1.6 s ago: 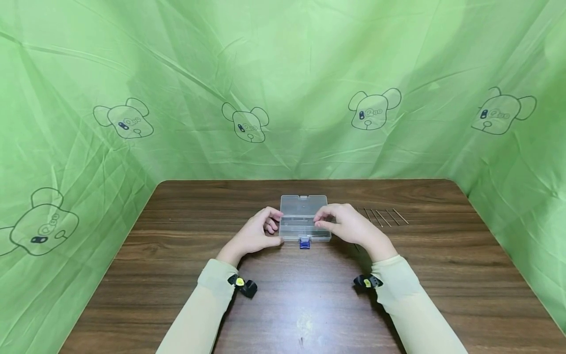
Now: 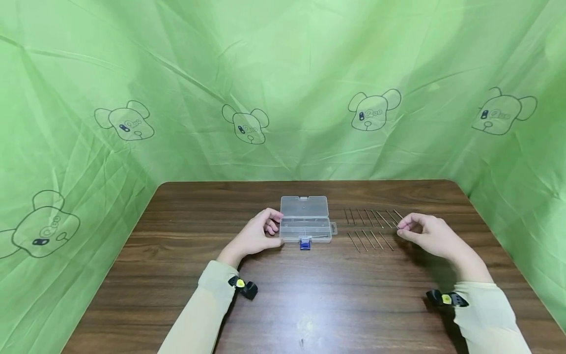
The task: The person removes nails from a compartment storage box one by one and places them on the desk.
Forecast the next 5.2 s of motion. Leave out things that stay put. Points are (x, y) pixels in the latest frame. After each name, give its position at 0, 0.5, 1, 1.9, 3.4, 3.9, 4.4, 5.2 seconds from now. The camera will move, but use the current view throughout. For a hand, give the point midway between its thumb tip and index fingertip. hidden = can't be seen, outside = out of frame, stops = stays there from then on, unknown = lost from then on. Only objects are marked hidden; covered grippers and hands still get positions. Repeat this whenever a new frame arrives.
thin metal nail: (397, 227) (394, 237) (393, 237) (396, 242) stops
right hand: (399, 232) (397, 240) (396, 241) (399, 243) (318, 227) (316, 234) (314, 235) (313, 238)

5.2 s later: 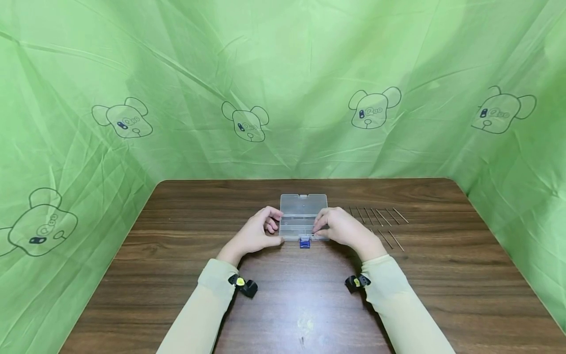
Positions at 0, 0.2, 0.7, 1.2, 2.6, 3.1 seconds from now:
thin metal nail: (314, 233) (314, 233) (314, 233) (314, 223) (377, 213) (403, 226)
right hand: (313, 236) (314, 236) (314, 234) (316, 227) (380, 216) (407, 231)

